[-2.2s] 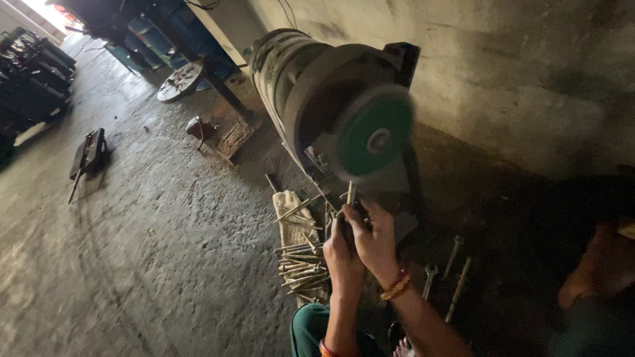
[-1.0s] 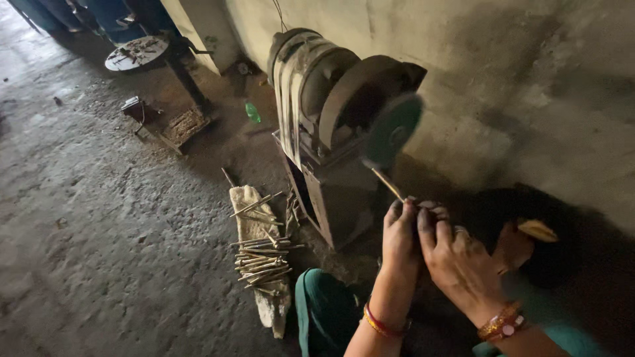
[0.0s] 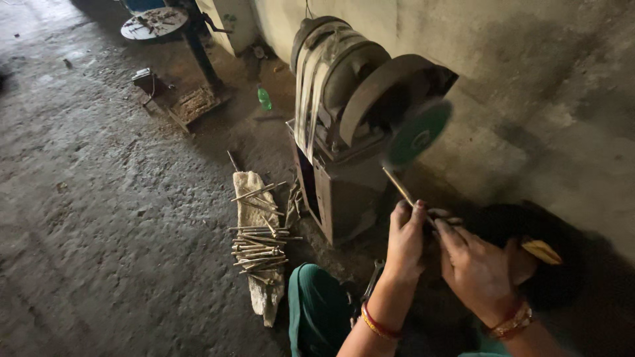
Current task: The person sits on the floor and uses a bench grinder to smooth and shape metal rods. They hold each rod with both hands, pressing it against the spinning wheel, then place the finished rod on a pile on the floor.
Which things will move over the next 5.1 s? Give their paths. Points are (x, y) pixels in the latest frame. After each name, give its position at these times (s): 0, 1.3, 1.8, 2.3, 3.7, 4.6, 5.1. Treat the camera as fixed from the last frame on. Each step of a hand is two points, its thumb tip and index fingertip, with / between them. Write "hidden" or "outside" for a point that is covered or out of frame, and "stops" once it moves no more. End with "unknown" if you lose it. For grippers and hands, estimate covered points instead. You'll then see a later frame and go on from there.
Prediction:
left hand: (420, 200)/(425, 203) (423, 202)/(426, 208) (417, 212)/(426, 213) (417, 197)/(427, 195) (413, 197)/(423, 192) (412, 190)/(421, 183) (423, 194)/(428, 193)
right hand: (442, 241)/(440, 220) (447, 233)/(441, 229) (443, 257)/(436, 234) (446, 228)/(444, 216) (433, 229)/(439, 215) (430, 214)/(429, 208) (445, 222)/(437, 239)

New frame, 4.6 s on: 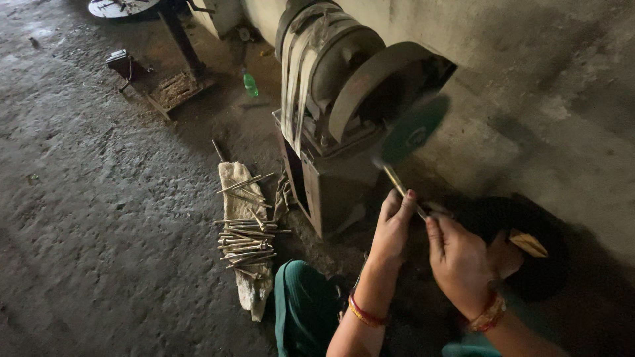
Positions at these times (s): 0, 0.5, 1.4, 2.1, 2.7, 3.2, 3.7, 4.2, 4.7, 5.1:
slim brass-colored metal rod: (404, 191) (410, 193) (411, 197) (391, 238) (275, 298) hidden hidden hidden hidden hidden
left hand: (409, 192)/(419, 185) (421, 197)/(425, 195) (428, 205)/(421, 211) (408, 262)/(408, 258) (269, 270)/(267, 269) (264, 271)/(264, 257) (277, 272)/(269, 274) (278, 263)/(271, 250) (338, 305)/(336, 298) (349, 309)/(342, 299)
right hand: (428, 220)/(427, 212) (442, 226)/(433, 242) (439, 238)/(436, 249) (440, 285)/(436, 263) unknown

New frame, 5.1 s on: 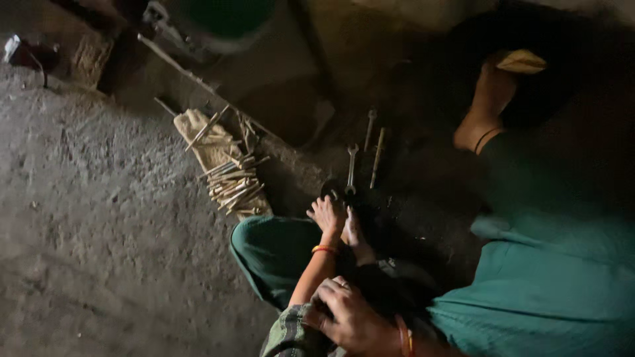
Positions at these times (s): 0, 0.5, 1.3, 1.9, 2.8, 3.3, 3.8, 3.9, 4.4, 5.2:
thick metal rod with silver nut fitting: (369, 130) (369, 130) (377, 134) (298, 211) (259, 310) (272, 322) (275, 322) (275, 322) (278, 322) (313, 322)
left hand: (339, 202)/(330, 196) (347, 174)/(340, 169) (382, 155)/(375, 156) (297, 233)/(288, 229) (307, 299)/(306, 298) (326, 310)/(322, 296) outside/(341, 343) (334, 344)/(319, 334) (332, 300)/(312, 287) (353, 292)/(338, 269)
right hand: (305, 314)/(314, 304) (352, 225)/(353, 220) (484, 59)/(485, 77) (359, 224)/(355, 200) (344, 292)/(342, 278) (335, 278)/(338, 271) (348, 233)/(355, 233) (367, 233)/(372, 236) (354, 259)/(355, 242) (362, 267)/(354, 264)

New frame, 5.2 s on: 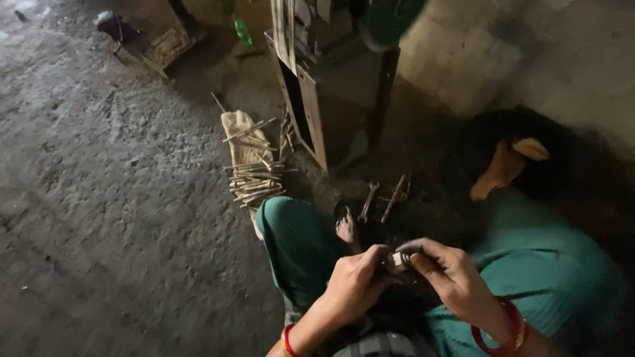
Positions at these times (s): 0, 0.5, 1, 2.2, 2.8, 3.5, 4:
thick metal rod with silver nut fitting: (385, 264) (374, 186) (368, 122) (381, 165) (370, 118) (374, 97) (375, 93)
left hand: (395, 280)/(389, 252) (380, 194)/(381, 183) (369, 127)/(365, 119) (391, 173)/(379, 166) (373, 107)/(382, 108) (375, 81)/(371, 89) (376, 78)/(370, 87)
right hand: (412, 257)/(401, 256) (397, 209)/(397, 187) (400, 120)/(397, 119) (409, 139)/(401, 143) (390, 151)/(386, 134) (367, 143)/(360, 139) (368, 140)/(359, 140)

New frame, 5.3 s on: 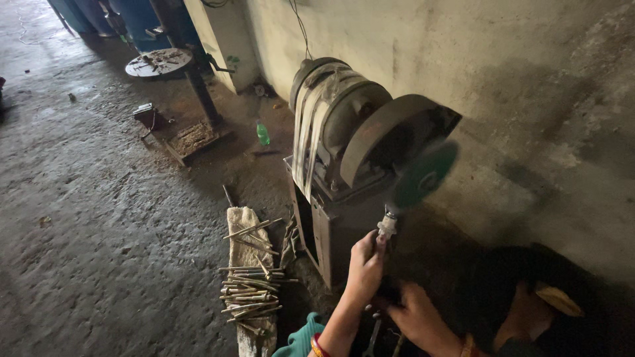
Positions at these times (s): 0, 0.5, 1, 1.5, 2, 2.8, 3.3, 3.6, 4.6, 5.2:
thick metal rod with silver nut fitting: (382, 247) (387, 249) (393, 250) (380, 239) (392, 302) (418, 320) (410, 295) (392, 266) (418, 241) (414, 241)
left hand: (383, 234)/(386, 238) (390, 238)/(387, 241) (394, 239)/(388, 246) (382, 229)/(384, 237) (390, 311)/(389, 297) (407, 332)/(410, 316) (407, 309)/(405, 287) (397, 265)/(395, 260) (415, 236)/(419, 239) (413, 234)/(416, 239)
right hand: (377, 299)/(371, 290) (383, 300)/(377, 290) (387, 303)/(379, 289) (382, 303)/(380, 291) (454, 309)/(463, 278) (456, 328)/(459, 303) (445, 305)/(450, 267) (416, 324)/(418, 301) (442, 278)/(447, 261) (444, 274)/(447, 263)

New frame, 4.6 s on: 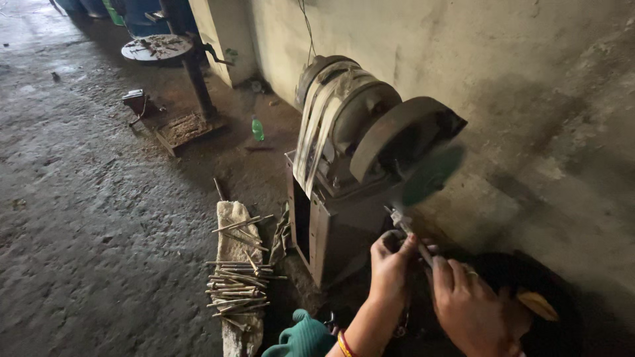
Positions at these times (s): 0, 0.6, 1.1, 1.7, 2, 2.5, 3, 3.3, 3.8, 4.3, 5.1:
thick metal rod with silver nut fitting: (414, 239) (410, 238) (414, 236) (413, 237) (415, 237) (409, 231) (413, 235) (414, 237) (416, 232) (417, 232) (398, 231)
left hand: (412, 234)/(416, 237) (410, 232)/(412, 237) (413, 230)/(418, 236) (412, 229)/(415, 236) (416, 229)/(419, 235) (415, 226)/(418, 232) (414, 231)/(415, 232) (412, 232)/(421, 233) (417, 228)/(424, 228) (418, 227)/(423, 230) (400, 228)/(405, 226)
right hand: (435, 275)/(440, 259) (438, 270)/(440, 260) (425, 262)/(441, 261) (426, 264)/(441, 268) (428, 266)/(443, 275) (428, 253)/(428, 254) (438, 253)/(436, 268) (433, 272)/(446, 268) (434, 262)/(453, 269) (437, 268)/(450, 270) (400, 278)/(399, 261)

